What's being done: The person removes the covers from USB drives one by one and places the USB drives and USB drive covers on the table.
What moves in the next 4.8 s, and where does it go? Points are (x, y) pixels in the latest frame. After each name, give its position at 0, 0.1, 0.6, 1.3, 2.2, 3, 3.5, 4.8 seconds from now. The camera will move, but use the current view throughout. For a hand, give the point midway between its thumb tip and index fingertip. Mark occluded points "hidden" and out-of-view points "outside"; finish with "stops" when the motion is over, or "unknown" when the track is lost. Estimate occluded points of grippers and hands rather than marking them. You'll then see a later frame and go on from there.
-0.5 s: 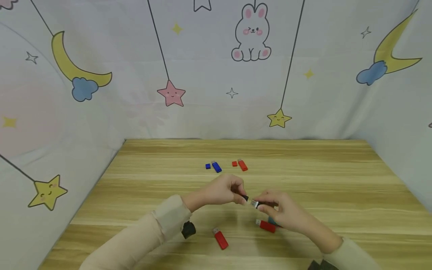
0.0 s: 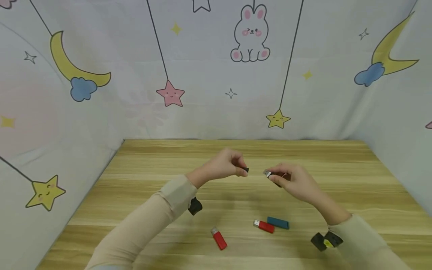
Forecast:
black USB drive: (275, 178) (275, 176) (274, 160) (270, 154) (267, 161) (269, 166) stops
black USB cover: (246, 170) (246, 166) (253, 152) (256, 151) (258, 159) (261, 164) stops
left hand: (242, 172) (242, 168) (249, 153) (251, 150) (254, 160) (256, 163) (257, 163) (254, 151)
right hand: (263, 175) (264, 171) (264, 155) (263, 149) (260, 157) (261, 160) (262, 160) (262, 150)

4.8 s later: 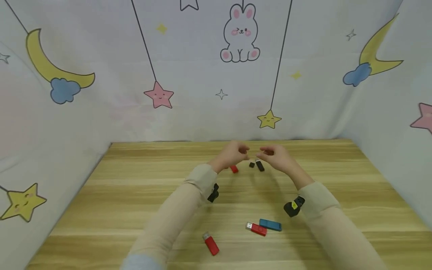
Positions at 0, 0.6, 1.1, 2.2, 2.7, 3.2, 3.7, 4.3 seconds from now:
left hand: (245, 153) (230, 179) (213, 198) (204, 237) (204, 238) (205, 239) (205, 238) (205, 243)
right hand: (254, 151) (246, 168) (229, 197) (206, 242) (205, 245) stops

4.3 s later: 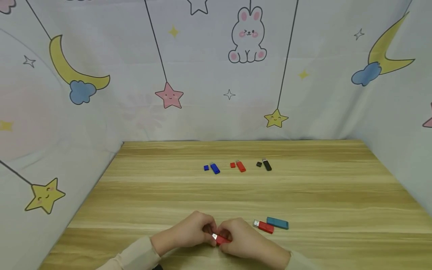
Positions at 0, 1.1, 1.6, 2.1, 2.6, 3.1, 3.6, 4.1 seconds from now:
red USB drive: (221, 240) (224, 245) (225, 245) (226, 230) (226, 195) (221, 187) stops
clear USB cover: (214, 236) (219, 243) (219, 243) (213, 226) (206, 198) (208, 187) stops
left hand: (213, 237) (216, 245) (216, 244) (211, 226) (204, 198) (205, 186) stops
right hand: (214, 241) (216, 244) (217, 242) (218, 228) (219, 194) (215, 184) stops

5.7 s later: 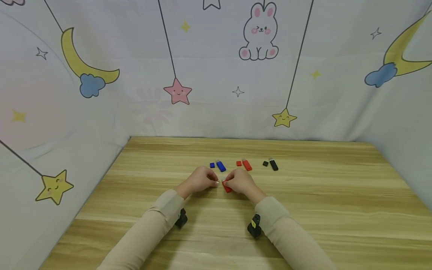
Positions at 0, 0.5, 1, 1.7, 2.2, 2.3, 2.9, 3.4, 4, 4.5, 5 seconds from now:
left hand: (215, 182) (215, 182) (216, 174) (235, 180) (250, 196) (252, 199) (259, 215) (260, 219) (261, 223) stops
right hand: (221, 182) (222, 182) (224, 175) (245, 184) (258, 202) (259, 206) (262, 220) (264, 222) stops

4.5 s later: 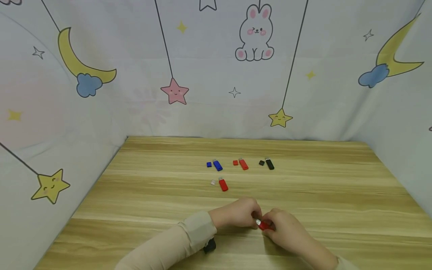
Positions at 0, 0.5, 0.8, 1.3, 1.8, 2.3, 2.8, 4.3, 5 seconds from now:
red USB drive: (264, 225) (265, 225) (264, 224) (257, 226) (255, 234) stops
clear USB cover: (258, 221) (257, 222) (255, 221) (250, 225) (249, 233) stops
left hand: (255, 223) (253, 223) (250, 222) (247, 227) (245, 235) stops
right hand: (258, 226) (258, 225) (255, 224) (246, 227) (245, 234) stops

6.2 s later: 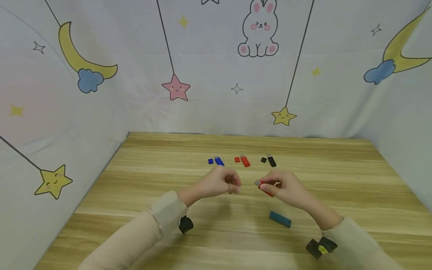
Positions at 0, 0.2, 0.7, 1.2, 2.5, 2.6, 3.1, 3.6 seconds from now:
red USB drive: (265, 188) (263, 178) (259, 165) (256, 166) (252, 176) stops
clear USB cover: (240, 188) (239, 176) (240, 164) (241, 163) (241, 170) stops
left hand: (237, 188) (235, 178) (237, 165) (237, 163) (237, 170) stops
right hand: (254, 185) (254, 175) (250, 160) (247, 160) (246, 171) stops

